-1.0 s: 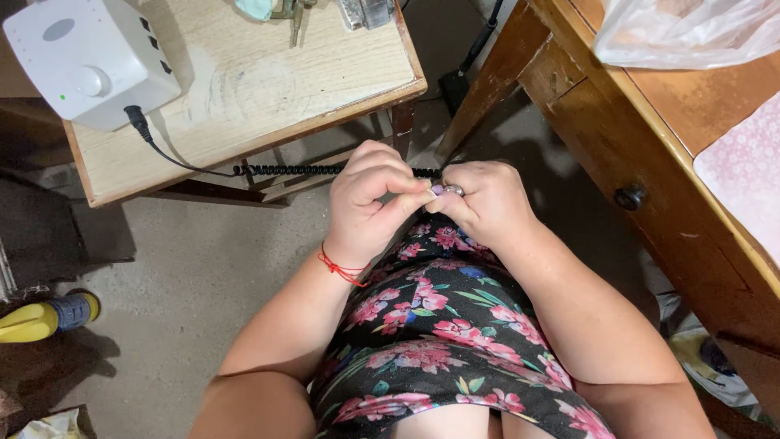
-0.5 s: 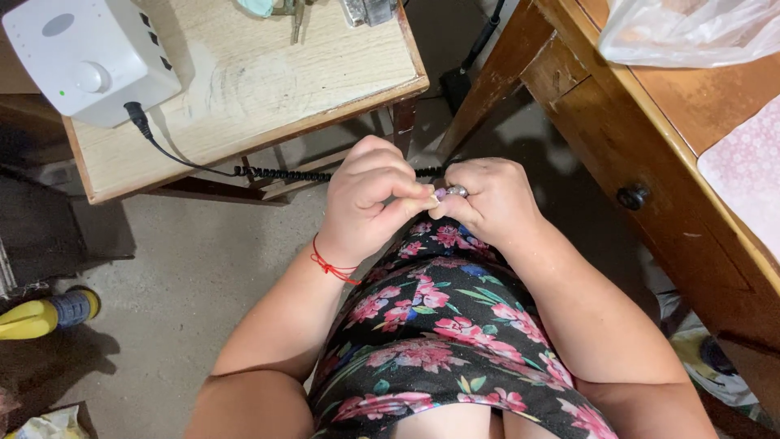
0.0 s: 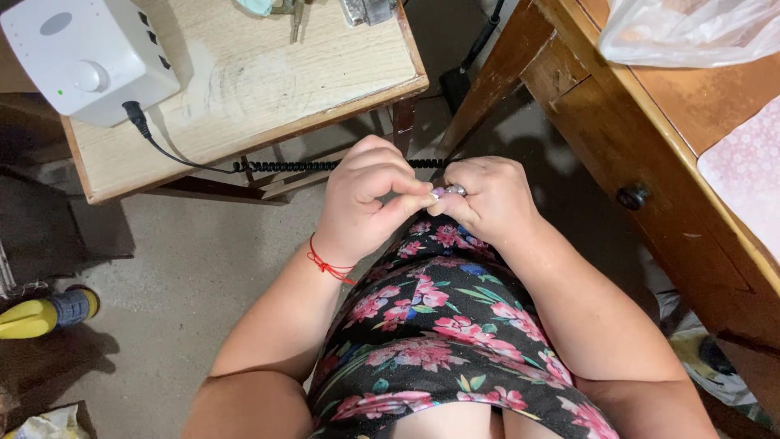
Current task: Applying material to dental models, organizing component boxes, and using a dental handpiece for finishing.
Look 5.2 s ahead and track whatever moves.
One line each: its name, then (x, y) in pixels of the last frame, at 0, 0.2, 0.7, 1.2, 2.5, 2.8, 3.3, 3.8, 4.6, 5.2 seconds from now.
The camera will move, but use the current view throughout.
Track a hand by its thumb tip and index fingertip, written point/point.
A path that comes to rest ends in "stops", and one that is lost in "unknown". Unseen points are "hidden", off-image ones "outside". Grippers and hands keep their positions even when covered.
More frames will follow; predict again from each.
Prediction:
dental handpiece with purple grinding tip: (457, 190) (457, 190) (464, 190) (459, 195) (482, 183) (490, 182) (495, 183) (497, 182) (486, 189) (485, 203)
small white dental crown: (434, 195) (436, 193) (441, 192) (442, 195) (440, 193) (444, 187) (445, 185) (447, 186) (452, 189) (475, 213)
left hand: (436, 191)/(427, 193) (439, 190)/(428, 190) (442, 187)/(433, 186) (443, 190)/(436, 191) (439, 183)/(433, 187) (446, 188)/(447, 177) (450, 192)/(446, 176) (441, 183)/(453, 175) (449, 189)/(453, 181) (470, 212)/(473, 208)
right hand: (429, 204)/(453, 191) (430, 202)/(453, 191) (433, 193)/(453, 196) (433, 196)/(448, 207) (440, 192)/(446, 205) (450, 184)/(449, 193) (449, 188)/(448, 192) (450, 183)/(451, 196) (460, 190)/(465, 207) (468, 224)/(461, 208)

